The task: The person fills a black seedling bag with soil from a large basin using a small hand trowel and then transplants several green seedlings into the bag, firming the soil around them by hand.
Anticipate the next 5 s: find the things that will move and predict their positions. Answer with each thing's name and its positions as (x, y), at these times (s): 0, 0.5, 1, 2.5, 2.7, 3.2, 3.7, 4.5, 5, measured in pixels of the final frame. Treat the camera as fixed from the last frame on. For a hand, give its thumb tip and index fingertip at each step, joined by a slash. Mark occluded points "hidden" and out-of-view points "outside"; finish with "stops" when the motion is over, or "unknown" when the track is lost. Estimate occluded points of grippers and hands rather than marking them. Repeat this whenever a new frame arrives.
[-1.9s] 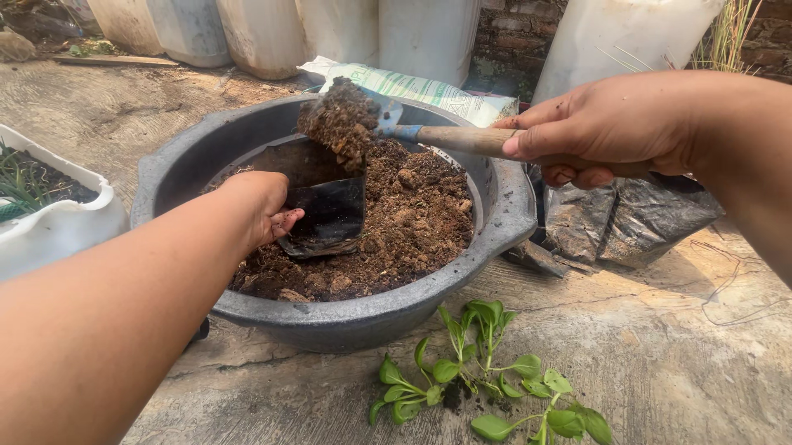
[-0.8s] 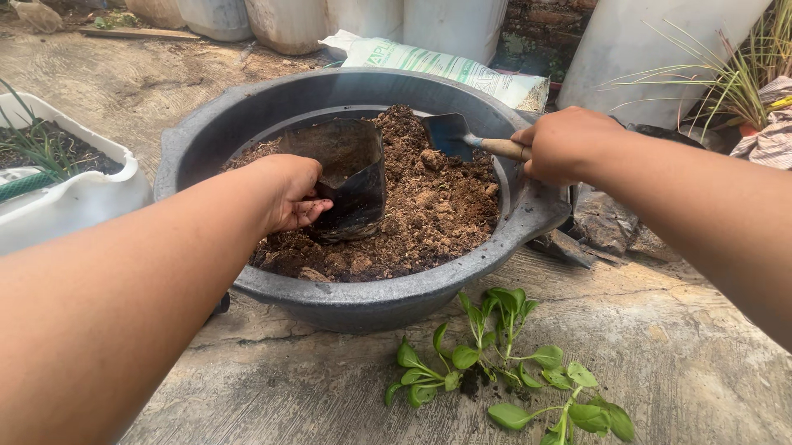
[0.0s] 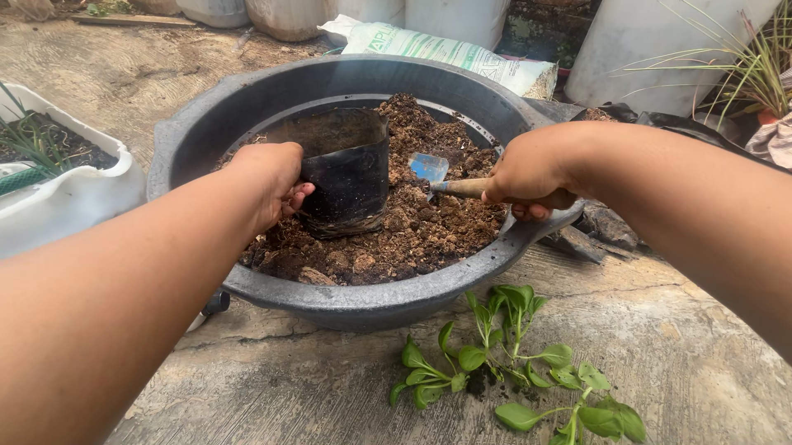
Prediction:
blue hand trowel with wooden handle: (453, 188) (438, 188) (435, 188) (482, 105) (485, 137) (521, 167) (521, 178) (475, 210) (488, 223)
left hand: (291, 163)/(301, 173) (310, 172)/(310, 185) (306, 167)/(309, 181) (285, 170)/(269, 157) (283, 168)/(243, 161) (291, 160)/(287, 175) (325, 176)/(319, 197) (313, 164)/(305, 188) (292, 157)/(310, 173)
right hand: (487, 199)/(510, 213) (458, 186)/(461, 196) (475, 182)/(478, 195) (553, 148)/(541, 106) (550, 176)/(539, 139) (587, 174)/(599, 171) (620, 159)/(646, 158) (507, 215)/(556, 222) (540, 213)/(590, 222)

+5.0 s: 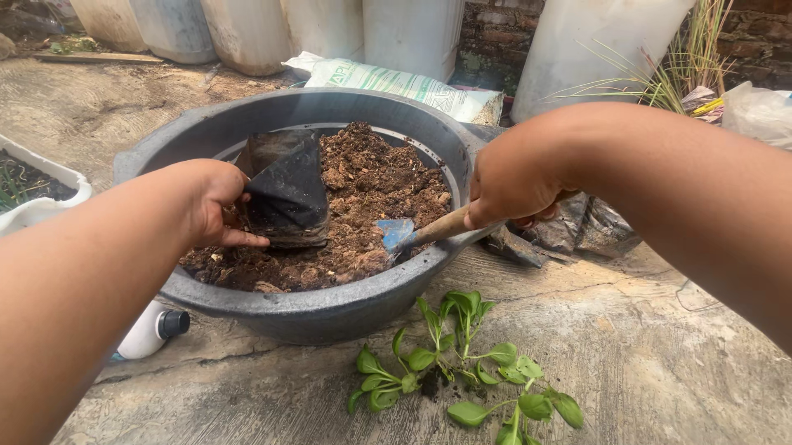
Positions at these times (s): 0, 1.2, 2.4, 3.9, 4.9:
blue hand trowel with wooden handle: (428, 234) (432, 127) (391, 91) (441, 186) (435, 221)
black plastic seedling bag: (287, 189) (316, 201) (310, 200) (349, 180) (354, 165)
left hand: (249, 181)/(267, 196) (281, 188)/(276, 194) (284, 143)/(272, 159) (314, 167)/(300, 183) (323, 151)/(339, 157)
right hand: (472, 222)/(516, 228) (483, 142)/(483, 136) (469, 136)/(465, 109) (429, 174)/(435, 148) (495, 214)/(506, 203)

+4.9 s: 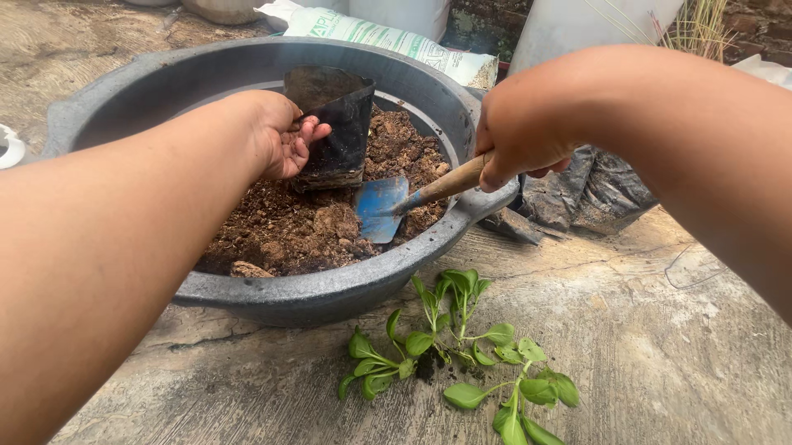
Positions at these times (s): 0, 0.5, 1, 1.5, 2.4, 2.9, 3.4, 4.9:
blue hand trowel with wooden handle: (423, 195) (372, 226) (381, 222) (363, 216) (358, 229) (353, 227) (349, 224) (462, 143)
black plastic seedling bag: (332, 129) (324, 127) (333, 133) (339, 132) (376, 157) (359, 175) stops
left hand: (293, 111)/(313, 119) (295, 111)/(309, 118) (277, 110)/(290, 117) (282, 112)/(294, 116) (325, 140)/(333, 148) (237, 93)/(255, 118) (262, 158)/(275, 160) outside/(343, 99)
right hand: (490, 188)/(501, 176) (415, 224)/(434, 214) (436, 231)/(438, 203) (409, 233)/(414, 203) (407, 236)/(410, 211) (395, 240)/(408, 216) (397, 243)/(411, 216) (553, 124)/(558, 130)

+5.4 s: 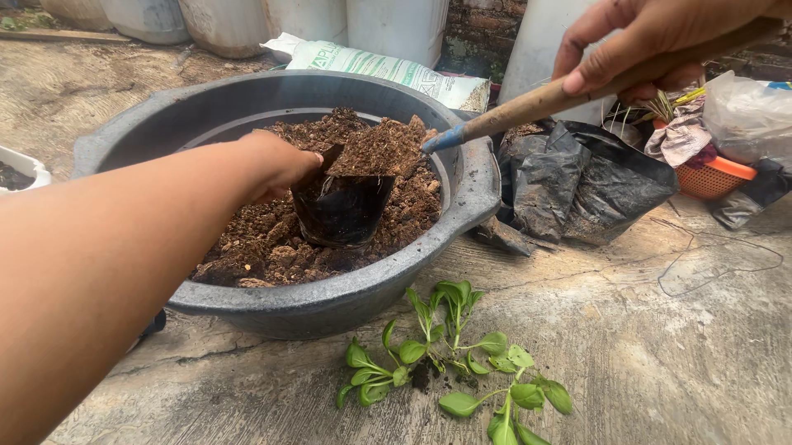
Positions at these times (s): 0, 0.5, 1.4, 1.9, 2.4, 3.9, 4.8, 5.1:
blue hand trowel with wooden handle: (480, 126) (448, 109) (446, 100) (463, 118) (426, 148) (450, 168) (480, 134) (462, 144)
black plastic seedling bag: (343, 198) (360, 197) (349, 195) (356, 194) (358, 212) (362, 196) (353, 192) (348, 199)
left hand: (318, 157)/(292, 180) (348, 208)/(336, 218) (318, 179)/(310, 199) (325, 195)/(319, 222) (356, 207)/(369, 231) (358, 211)/(367, 221) (320, 165)/(294, 171) (371, 199)/(347, 178)
right hand: (569, 95)/(575, 94) (528, 100)/(528, 75) (532, 114)/(524, 72) (551, 124)/(551, 94) (524, 152)/(501, 109) (544, 168)/(529, 166) (549, 152)/(553, 133) (523, 164)/(527, 141)

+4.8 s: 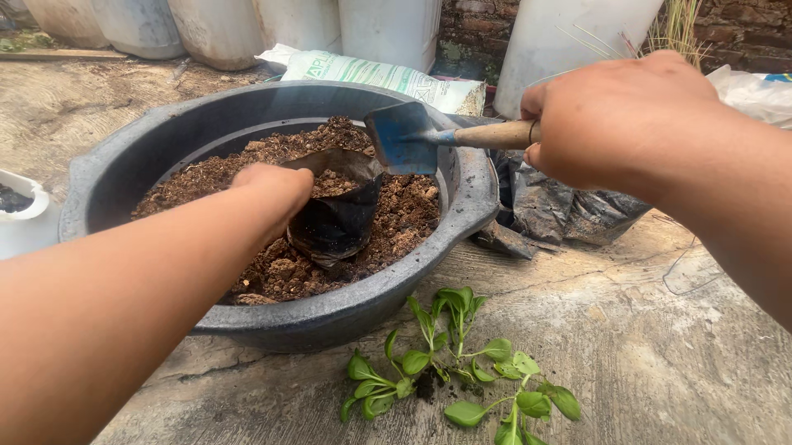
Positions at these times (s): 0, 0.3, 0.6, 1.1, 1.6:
blue hand trowel with wooden handle: (464, 137) (447, 148) (443, 145) (402, 173) (386, 196)
black plastic seedling bag: (334, 205) (330, 215) (319, 207) (321, 217) (331, 213)
left hand: (304, 174)/(277, 181) (357, 207)/(332, 187) (324, 198)/(323, 185) (301, 242)/(304, 234) (331, 243)/(324, 243)
right hand: (536, 154)/(540, 133) (509, 167)/(514, 142) (503, 166)/(509, 144) (463, 185)/(462, 182) (419, 206)/(446, 210)

